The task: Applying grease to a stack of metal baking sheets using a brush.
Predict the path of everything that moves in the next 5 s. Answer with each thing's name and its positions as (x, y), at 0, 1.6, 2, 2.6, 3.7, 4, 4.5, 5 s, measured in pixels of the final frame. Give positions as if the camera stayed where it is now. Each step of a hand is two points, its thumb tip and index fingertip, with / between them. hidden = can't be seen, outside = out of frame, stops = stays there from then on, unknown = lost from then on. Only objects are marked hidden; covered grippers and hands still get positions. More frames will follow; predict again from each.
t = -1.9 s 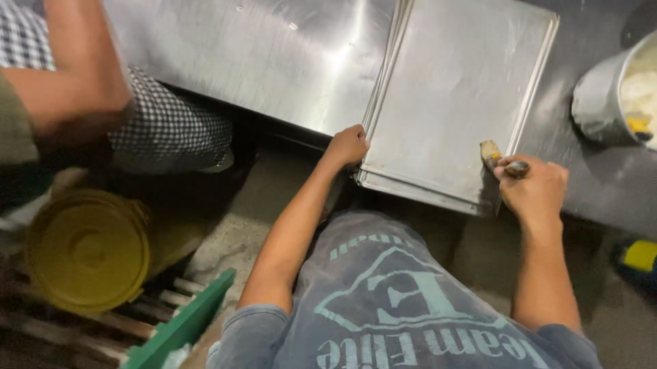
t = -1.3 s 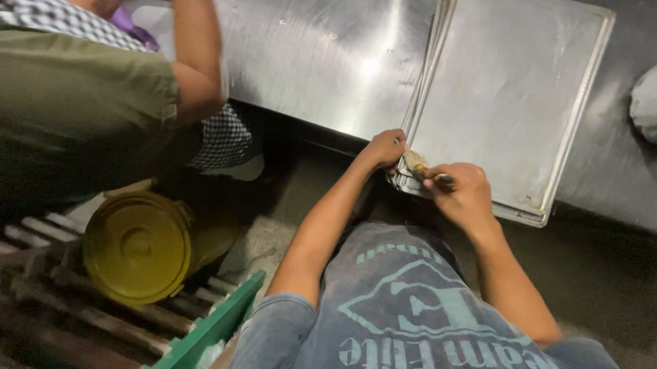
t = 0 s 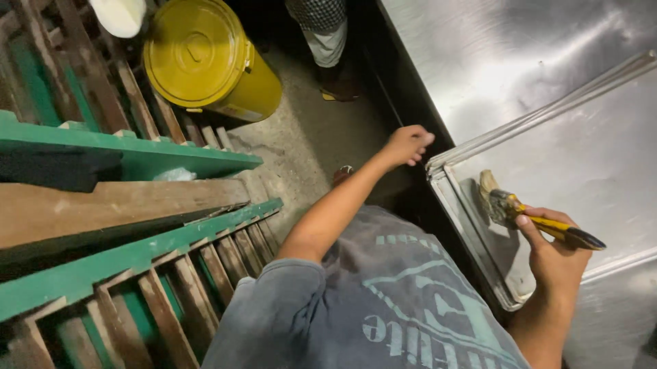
yellow-handled grease brush: (524, 213) hidden outside (521, 274) (464, 220) (498, 198) (632, 105) outside
left hand: (431, 140)/(428, 143) (450, 148)/(445, 143) (454, 149)/(450, 142) (457, 156)/(455, 149) (446, 155)/(442, 152) (449, 167)/(446, 162) (451, 169)/(451, 164) (447, 155)/(444, 149)

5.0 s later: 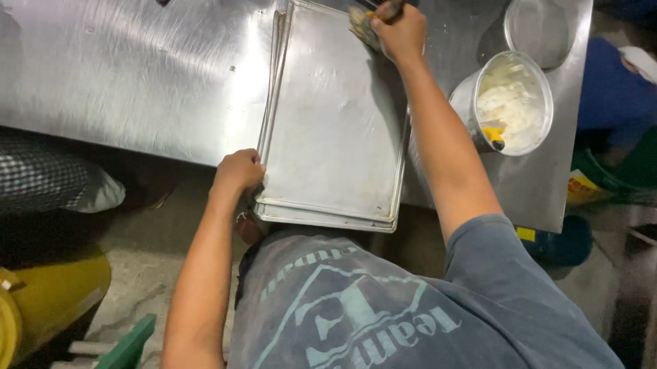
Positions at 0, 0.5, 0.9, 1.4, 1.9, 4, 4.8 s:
yellow-handled grease brush: (375, 21) (417, 43) (388, 160) (314, 210) (270, 207) hidden (250, 191)
left hand: (263, 166)/(257, 162) (264, 163)/(259, 159) (272, 163)/(267, 159) (268, 167)/(265, 163) (267, 169)/(258, 174) (242, 171)/(236, 175) (250, 166)/(245, 176)
right hand: (371, 18)/(379, 11) (411, 43)/(421, 41) (383, 162)/(391, 161) (311, 213)/(318, 208) (271, 214)/(276, 205) unknown

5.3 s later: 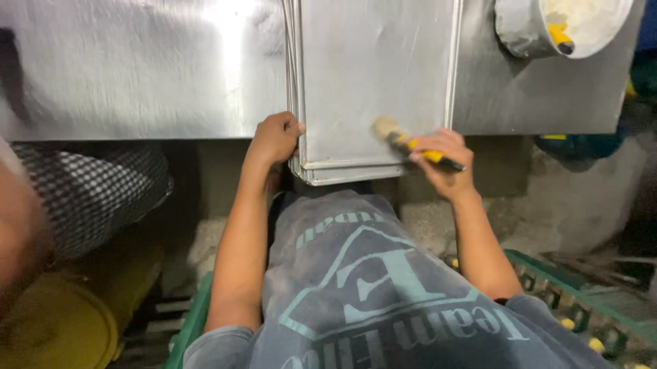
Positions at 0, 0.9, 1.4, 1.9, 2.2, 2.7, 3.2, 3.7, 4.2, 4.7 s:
yellow-handled grease brush: (413, 147) (375, 160) (352, 168) (345, 165) (353, 126) outside (392, 110) (389, 114) (358, 152) outside
left hand: (303, 126)/(295, 137) (299, 132)/(291, 135) (298, 128)/(290, 132) (297, 132)/(290, 135) (294, 134)/(287, 136) (305, 124)/(298, 127) (321, 108)/(316, 109) (327, 112)/(322, 115) (323, 116)/(316, 120) (315, 121)/(309, 127)

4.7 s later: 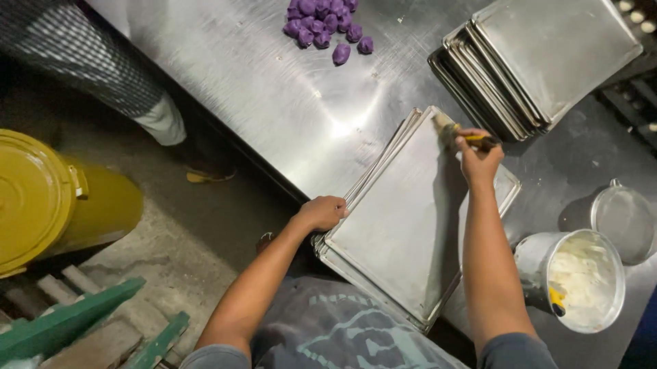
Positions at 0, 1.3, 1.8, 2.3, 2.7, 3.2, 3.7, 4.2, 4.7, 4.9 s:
yellow-handled grease brush: (460, 136) (461, 215) (424, 232) (433, 194) (404, 226) (425, 189) (394, 245) (389, 248) (393, 244) (393, 236)
left hand: (348, 213)/(340, 215) (353, 208)/(347, 209) (348, 204)/(342, 205) (351, 204)/(344, 206) (349, 205)/(344, 206) (351, 207)/(346, 208) (350, 206)/(344, 207) (346, 207)/(341, 207) (350, 201)/(344, 201) (350, 192)/(345, 189)
right hand: (457, 141)/(463, 136) (459, 223)/(466, 218) (424, 243)/(427, 237) (425, 202)/(428, 193) (403, 231)/(405, 225) (423, 197)/(426, 188) (395, 255)/(397, 245) (389, 259)/(390, 251) (393, 253)/(393, 244) (391, 243)/(391, 233)

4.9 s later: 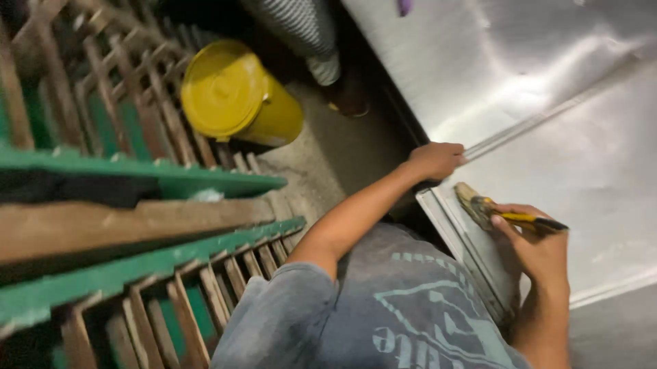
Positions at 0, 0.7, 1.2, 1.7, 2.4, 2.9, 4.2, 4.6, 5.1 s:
yellow-handled grease brush: (499, 214) (505, 208) (503, 211) (498, 212) (525, 220) (533, 201) (552, 276) stops
dark wooden rolling pin: hidden hidden hidden hidden (108, 61) (108, 61) (514, 215) outside outside
left hand: (465, 159)/(460, 156) (465, 157)/(457, 162) (437, 149)/(435, 154) (369, 201)/(364, 208) (366, 211)/(365, 218) (318, 129)/(296, 117) (539, 333)/(573, 276) (532, 271)/(545, 247) (507, 286)/(515, 255)
right hand: (492, 220)/(498, 210) (497, 211)/(507, 205) (499, 215)/(507, 206) (496, 217)/(503, 207) (517, 218)/(528, 212) (536, 198)/(552, 191) (480, 343)/(509, 332) outside outside

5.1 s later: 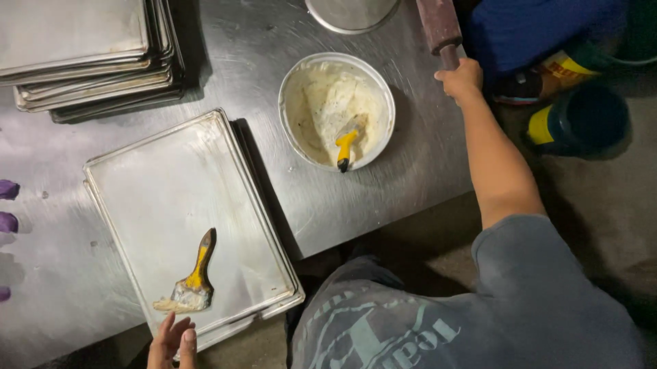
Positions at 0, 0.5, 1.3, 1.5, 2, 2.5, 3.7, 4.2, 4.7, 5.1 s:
yellow-handled grease brush: (197, 277) (197, 277) (197, 277) (197, 277) (197, 277) (218, 272) (210, 304) (220, 313) (231, 322) (222, 344)
dark wooden rolling pin: (437, 18) outside (365, 6) (368, 34) (368, 34) (368, 34) (368, 34) (368, 34) hidden hidden
left hand: (189, 331)/(169, 315) (200, 324)/(180, 313) (206, 296)/(189, 285) (194, 302)/(178, 292) (139, 361)/(128, 349) outside/(118, 366) (154, 334)/(152, 332) (156, 328)/(153, 328) (166, 311)/(164, 312) (161, 321)/(161, 320)
right hand: (436, 75)/(449, 70) (397, 39)/(412, 36) (380, 20)/(395, 20) (394, 2)/(404, 5) (280, 215)/(276, 203) (205, 267)/(186, 262) (182, 330)/(180, 317) unknown

